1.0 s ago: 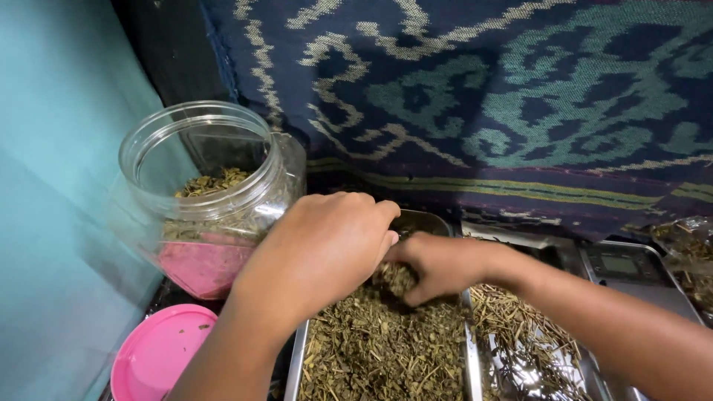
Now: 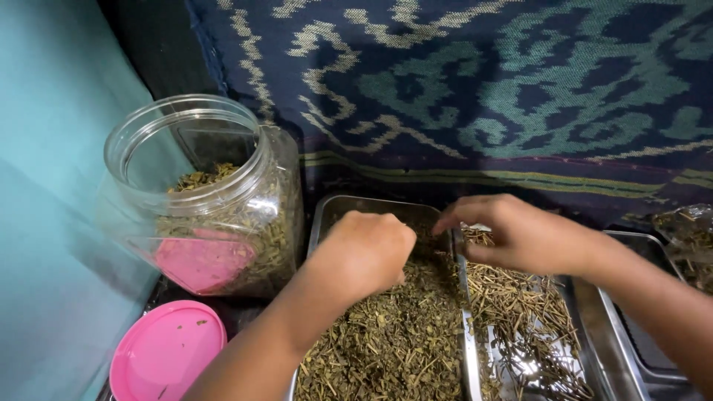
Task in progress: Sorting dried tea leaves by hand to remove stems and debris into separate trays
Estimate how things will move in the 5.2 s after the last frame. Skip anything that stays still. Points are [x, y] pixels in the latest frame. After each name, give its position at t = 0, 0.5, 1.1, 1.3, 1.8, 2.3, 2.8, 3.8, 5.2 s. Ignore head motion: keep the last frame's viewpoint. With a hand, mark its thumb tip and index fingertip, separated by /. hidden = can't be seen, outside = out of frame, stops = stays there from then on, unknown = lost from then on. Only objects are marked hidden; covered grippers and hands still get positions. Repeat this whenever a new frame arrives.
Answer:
left hand: [398, 273]/[390, 265] [412, 288]/[405, 281] [377, 206]/[390, 221] [363, 223]/[372, 243] [364, 221]/[383, 242] [390, 246]/[380, 237] [387, 236]/[379, 236] [387, 238]/[381, 232] [385, 240]/[383, 231]
right hand: [460, 251]/[439, 234] [465, 277]/[444, 259] [438, 294]/[417, 272] [418, 304]/[401, 283] [416, 304]/[413, 295] [463, 293]/[461, 290] [397, 275]/[385, 261] [365, 257]/[370, 242] [381, 309]/[366, 263]

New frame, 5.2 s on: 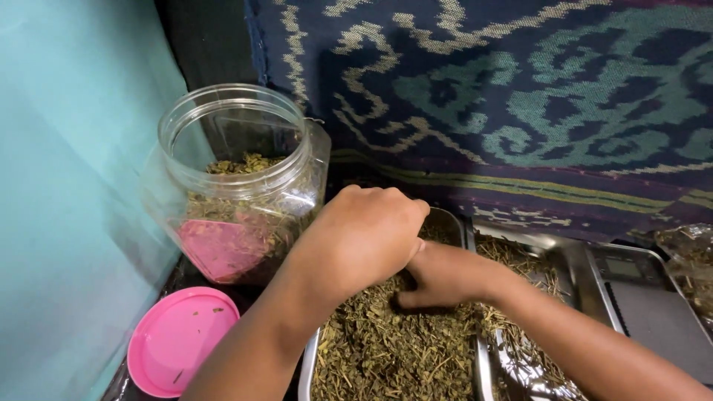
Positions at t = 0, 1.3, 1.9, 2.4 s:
left hand: [413, 236]/[409, 229] [429, 245]/[432, 259] [436, 226]/[437, 246] [435, 243]/[426, 255]
right hand: [398, 306]/[382, 260] [454, 259]/[451, 252] [443, 272]/[438, 261] [432, 286]/[417, 263]

